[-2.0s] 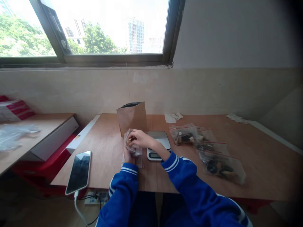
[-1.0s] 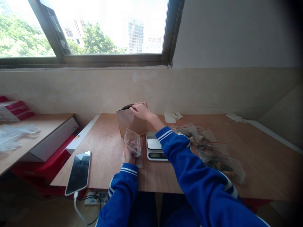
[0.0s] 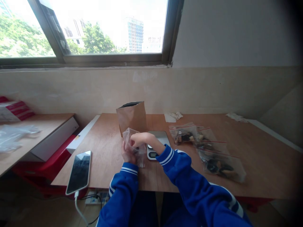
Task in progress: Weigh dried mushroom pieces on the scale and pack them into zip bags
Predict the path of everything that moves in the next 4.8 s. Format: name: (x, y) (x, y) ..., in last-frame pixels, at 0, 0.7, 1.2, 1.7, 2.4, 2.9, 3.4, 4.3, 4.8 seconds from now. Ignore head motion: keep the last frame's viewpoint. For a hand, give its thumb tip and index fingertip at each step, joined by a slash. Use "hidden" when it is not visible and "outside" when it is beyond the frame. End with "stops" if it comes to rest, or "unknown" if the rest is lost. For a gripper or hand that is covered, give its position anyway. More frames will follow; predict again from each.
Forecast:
clear zip bag with small label: (133, 140) (136, 133) (140, 137) (140, 138) (134, 131) (135, 134) (136, 136) (131, 138) (131, 140)
pinch of dried mushroom pieces: hidden hidden hidden hidden (143, 131) (144, 132) (142, 136) (132, 101) hidden
left hand: (124, 141)/(131, 137) (137, 146)/(134, 135) (140, 147)/(135, 134) (140, 146)/(134, 134) (136, 142)/(134, 135) (135, 143)/(132, 136) (135, 143)/(133, 138) (130, 144)/(130, 140) (130, 144)/(130, 140)
right hand: (133, 148)/(135, 149) (137, 137)/(138, 137) (138, 146)/(140, 146) (139, 147)/(137, 143) (139, 137)/(140, 135) (138, 136)/(139, 136) (136, 139)/(136, 140) (133, 101)/(130, 100) (132, 105)/(129, 100)

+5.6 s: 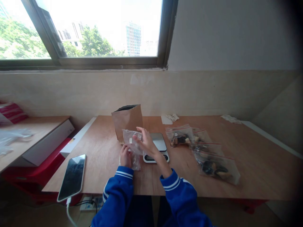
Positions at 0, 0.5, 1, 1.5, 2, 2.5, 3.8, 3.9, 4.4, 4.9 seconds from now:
clear zip bag with small label: (133, 141) (148, 147) (140, 144) (139, 155) (132, 154) (131, 156) (134, 156) stops
clear zip bag with red seal: (179, 137) (179, 137) (179, 137) (179, 137) (179, 137) (180, 137) (158, 150) (158, 151) (155, 159) (158, 154)
left hand: (131, 146)/(130, 145) (133, 148)/(133, 144) (129, 152)/(121, 146) (129, 151)/(124, 145) (124, 145)/(124, 140) (138, 159)/(138, 149) (157, 158)/(154, 159) (163, 165)/(160, 160) (153, 155)/(153, 160) (142, 154)/(141, 164)
right hand: (133, 137)/(136, 128) (162, 137)/(159, 133) (147, 154)/(153, 143) (145, 164)/(147, 153) (172, 145)/(173, 138) (176, 144)/(175, 143) (154, 153)/(155, 159) (154, 154)/(156, 161) (154, 157)/(154, 165) (170, 149)/(173, 159)

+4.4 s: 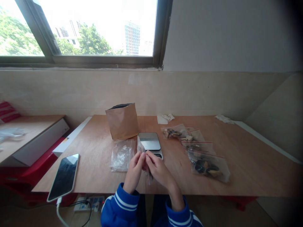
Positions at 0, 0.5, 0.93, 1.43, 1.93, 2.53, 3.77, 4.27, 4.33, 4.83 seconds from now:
clear zip bag with red seal: (145, 158) (149, 153) (148, 156) (132, 148) (131, 152) (128, 153) (124, 152) stops
dark and tan dried mushroom pieces: hidden hidden (146, 148) (129, 144) hidden hidden (126, 148) (132, 130) (132, 124) (124, 106)
handful of dried mushroom pieces: hidden hidden (145, 157) (130, 152) hidden hidden hidden (123, 151) stops
left hand: (145, 154)/(145, 160) (135, 153)/(133, 164) (135, 153)/(141, 153) (126, 141)/(130, 139) (124, 144)/(130, 141) (122, 145)/(128, 144) (121, 145)/(125, 142) stops
right hand: (146, 156)/(145, 164) (163, 148)/(165, 158) (164, 150)/(158, 155) (146, 150)/(148, 150) (132, 150)/(127, 146) (125, 155)/(123, 147) (124, 152)/(120, 145) (130, 132)/(128, 127) (129, 124)/(126, 120) (124, 108)/(121, 107)

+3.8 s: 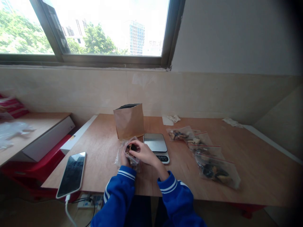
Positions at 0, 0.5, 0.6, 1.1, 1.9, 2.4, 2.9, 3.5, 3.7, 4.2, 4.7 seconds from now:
clear zip bag with red seal: (133, 152) (131, 149) (131, 149) (132, 150) (132, 150) (132, 148) (134, 142) (135, 138) (134, 137) (135, 138) (132, 137)
dark and tan dried mushroom pieces: (133, 148) (140, 130) (140, 124) (132, 106) hidden hidden hidden hidden hidden hidden hidden
handful of dried mushroom pieces: hidden (129, 150) (130, 151) (130, 151) (131, 151) (132, 150) (135, 148) (135, 139) stops
right hand: (131, 152)/(127, 145) (138, 132)/(136, 127) (138, 124)/(135, 119) (132, 107)/(129, 106) (128, 107)/(130, 107) (133, 116)/(129, 120) (133, 140)/(127, 138) (132, 146)/(130, 141) (133, 145)/(130, 138) (133, 143)/(130, 139) (132, 141)/(130, 139)

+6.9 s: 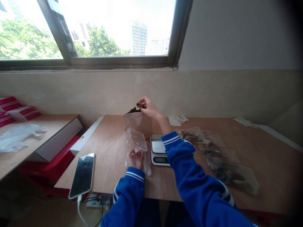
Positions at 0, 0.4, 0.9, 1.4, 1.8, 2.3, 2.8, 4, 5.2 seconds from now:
clear zip bag with red seal: (136, 141) (136, 141) (138, 137) (147, 137) (145, 142) (145, 141) (142, 140) stops
small tan dried mushroom piece: (137, 151) (137, 151) (139, 148) (146, 147) (146, 146) (149, 140) (149, 139) (141, 104) hidden
left hand: (135, 149)/(135, 148) (135, 149)/(135, 147) (136, 147)/(136, 143) (146, 149)/(144, 142) (146, 149)/(143, 145) (142, 147)/(140, 145) (141, 146)/(139, 145) (138, 146)/(137, 146) (138, 148)/(135, 146)
right hand: (141, 108)/(138, 103) (142, 111)/(134, 109) (148, 111)/(142, 114) (149, 139)/(149, 134) (145, 146)/(144, 142) (146, 144)/(147, 142) (146, 146)/(145, 143) (142, 104)/(141, 103) (147, 121)/(148, 118)

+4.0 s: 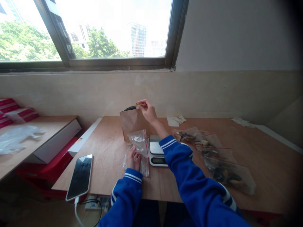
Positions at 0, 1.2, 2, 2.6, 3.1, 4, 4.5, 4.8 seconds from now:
clear zip bag with red seal: (138, 143) (138, 141) (142, 152) (136, 155) (136, 157) stops
clear zip bag of dark and tan mushrooms: (231, 176) (231, 176) (231, 176) (231, 176) (232, 175) (164, 162) stops
left hand: (136, 147)/(135, 148) (136, 149)/(133, 148) (136, 152)/(136, 154) (128, 149)/(129, 153) (139, 155)/(139, 148) (156, 154)/(158, 160) (162, 157)/(164, 166) (164, 158)/(166, 166)
right hand: (139, 106)/(138, 104) (144, 122)/(146, 120) (148, 165)/(152, 146) (207, 159)/(204, 154) (217, 168)/(222, 159) (178, 168)/(168, 170) (164, 161)/(165, 169) (164, 161)/(165, 170)

